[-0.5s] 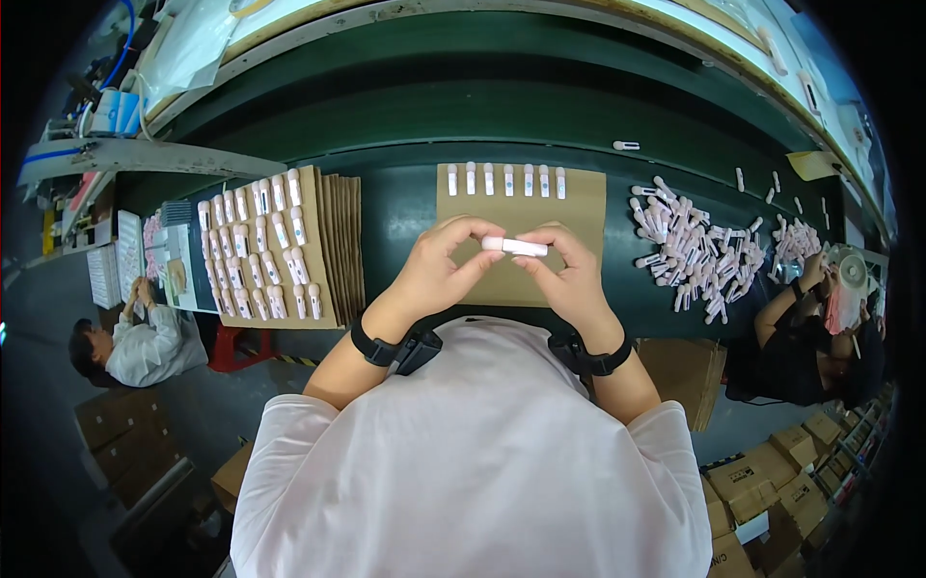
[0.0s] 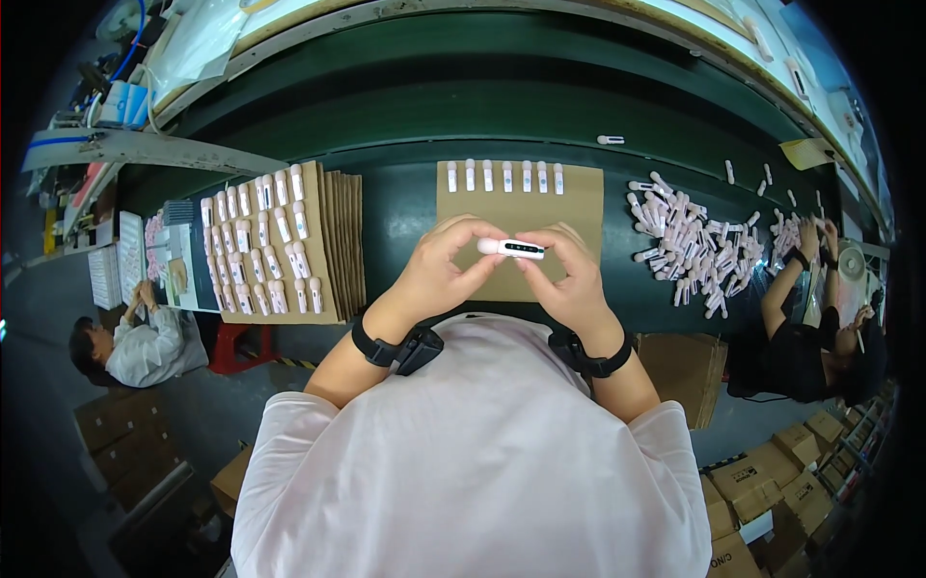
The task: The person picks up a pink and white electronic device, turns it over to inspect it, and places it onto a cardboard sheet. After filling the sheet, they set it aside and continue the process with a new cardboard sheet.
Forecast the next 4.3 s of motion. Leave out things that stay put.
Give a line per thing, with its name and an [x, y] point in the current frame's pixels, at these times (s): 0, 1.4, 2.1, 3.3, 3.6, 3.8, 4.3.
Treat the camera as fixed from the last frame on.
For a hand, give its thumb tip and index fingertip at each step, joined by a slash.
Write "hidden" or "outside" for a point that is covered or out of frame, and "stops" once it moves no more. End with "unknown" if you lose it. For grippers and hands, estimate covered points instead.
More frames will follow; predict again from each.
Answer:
pink and white electronic device: [511, 249] [570, 193] [575, 188] [572, 177] stops
pink and white electronic device: [611, 140] [611, 140] [611, 140] [495, 190] [492, 215] [496, 226] [495, 230]
left hand: [497, 259]/[497, 240] [478, 224]/[480, 202] [469, 218]/[469, 204] [489, 217]/[490, 194] [489, 241]/[491, 218] [493, 245]/[491, 221] [487, 248]/[483, 225]
right hand: [521, 261]/[522, 238] [567, 205]/[573, 203] [572, 194]/[582, 193] [518, 222]/[514, 201] [514, 240]/[513, 218] [511, 247]/[513, 227] [512, 249]/[515, 227]

